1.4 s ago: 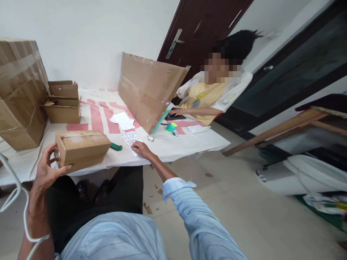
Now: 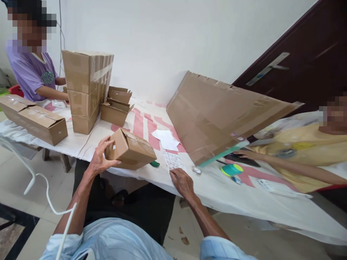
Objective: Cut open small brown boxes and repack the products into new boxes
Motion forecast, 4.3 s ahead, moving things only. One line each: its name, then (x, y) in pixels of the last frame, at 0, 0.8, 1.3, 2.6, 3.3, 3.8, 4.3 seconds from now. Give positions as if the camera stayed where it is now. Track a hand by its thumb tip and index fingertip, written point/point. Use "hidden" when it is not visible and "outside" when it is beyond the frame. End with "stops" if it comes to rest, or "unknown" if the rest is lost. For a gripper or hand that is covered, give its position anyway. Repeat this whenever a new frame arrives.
small brown cardboard box: (131, 149) (124, 153) (123, 155) (105, 148) (120, 142) (150, 143) (150, 143)
small white label sticker: (113, 147) (100, 153) hidden (132, 149) (149, 158) (141, 160) (141, 162)
left hand: (121, 163)/(115, 142) (111, 161)/(103, 142) (109, 161)/(103, 144) (78, 150)/(78, 141) (105, 140)/(98, 133) (143, 165)/(140, 163) (147, 165)/(139, 168)
right hand: (170, 172)/(169, 174) (158, 158)/(155, 157) (145, 157)/(143, 152) (133, 158)/(130, 151) (157, 159)/(148, 151) (147, 166)/(142, 157) (142, 164)/(141, 165)

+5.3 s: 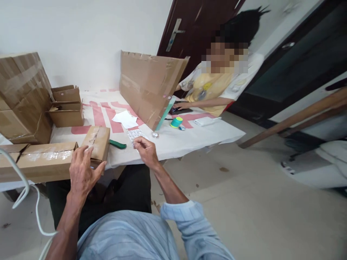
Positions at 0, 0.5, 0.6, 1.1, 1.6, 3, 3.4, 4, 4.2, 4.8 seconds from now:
small brown cardboard box: (96, 144) (99, 144) (100, 144) (99, 144) (99, 144) (101, 150) (97, 154) (101, 149) stops
left hand: (105, 162)/(98, 151) (101, 162)/(95, 151) (100, 162)/(94, 151) (98, 160)/(90, 150) (98, 160)/(90, 150) (99, 169)/(93, 154) (101, 176)/(95, 158) (97, 166)/(91, 152) stops
right hand: (133, 143)/(133, 147) (143, 139)/(143, 141) (143, 139)/(144, 141) (144, 139)/(144, 141) (144, 140)/(143, 140) (147, 141)/(145, 144) unknown

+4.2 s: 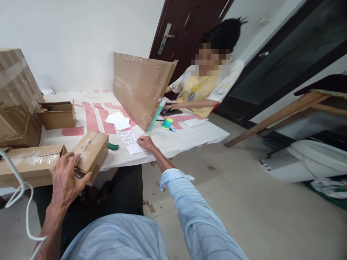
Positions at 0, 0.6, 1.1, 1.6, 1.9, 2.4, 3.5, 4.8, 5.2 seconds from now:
small brown cardboard box: (91, 152) (91, 153) (96, 160) (109, 164) (100, 166) (97, 182) (104, 162) (100, 160) (98, 159)
green utility knife: (113, 147) (113, 147) (113, 147) (113, 147) (113, 147) (104, 145) (56, 166) hidden hidden
left hand: (86, 171)/(81, 156) (87, 171)/(81, 156) (86, 180)/(84, 160) (96, 181)/(84, 155) (89, 185)/(73, 161) (85, 197)/(73, 174) (94, 174)/(83, 159) (83, 184)/(76, 153) (83, 181)/(75, 151)
right hand: (138, 142)/(137, 143) (140, 141)/(140, 142) (141, 137)/(143, 139) (123, 145)/(119, 142) (124, 147)/(125, 146) (111, 150)/(113, 148) (99, 146)/(106, 150) unknown

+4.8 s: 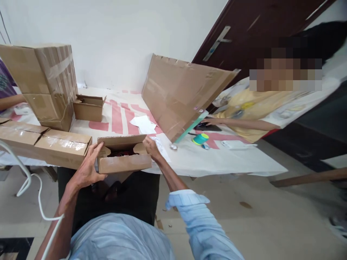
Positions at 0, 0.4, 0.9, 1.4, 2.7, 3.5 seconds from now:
red snack packet: (124, 152) (124, 152) (124, 152) (120, 159) (109, 100) (101, 112)
left hand: (105, 173)/(104, 143) (104, 171)/(103, 140) (108, 168)/(103, 141) (105, 167)/(104, 141) (101, 111)/(94, 110) (97, 118)/(92, 116)

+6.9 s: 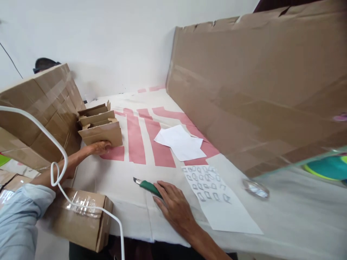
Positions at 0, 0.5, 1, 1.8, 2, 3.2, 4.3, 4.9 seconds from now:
small brown cardboard box: (102, 134) (100, 113) (99, 116) stops
small brown cardboard box: (81, 218) (81, 218) (81, 218) (75, 230) (86, 236) outside outside outside
green utility knife: (149, 188) (150, 188) (151, 189) (150, 186) (149, 185) hidden hidden (109, 230)
left hand: (108, 154)/(112, 149) (108, 122)/(107, 120) (99, 152)/(104, 136) (61, 225)/(77, 187) (76, 229)/(85, 189) outside/(90, 219) outside/(82, 224) outside/(84, 224)

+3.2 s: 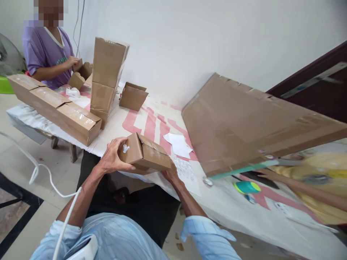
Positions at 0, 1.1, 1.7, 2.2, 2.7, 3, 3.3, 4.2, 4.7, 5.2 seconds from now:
small brown cardboard box: (145, 154) (136, 157) (137, 157) (137, 157) (138, 155) (138, 152) (138, 150) (140, 152) (140, 152) (145, 153)
green utility knife: hidden hidden (147, 145) (135, 139) (180, 142) (164, 155) hidden hidden hidden hidden
left hand: (134, 170)/(128, 140) (124, 164)/(118, 143) (123, 161)/(120, 143) (123, 161)/(120, 142) (121, 159)/(121, 137) (117, 160)/(120, 129) (117, 156)/(120, 127) (119, 157)/(119, 131) (120, 158)/(119, 130) (125, 161)/(126, 131)

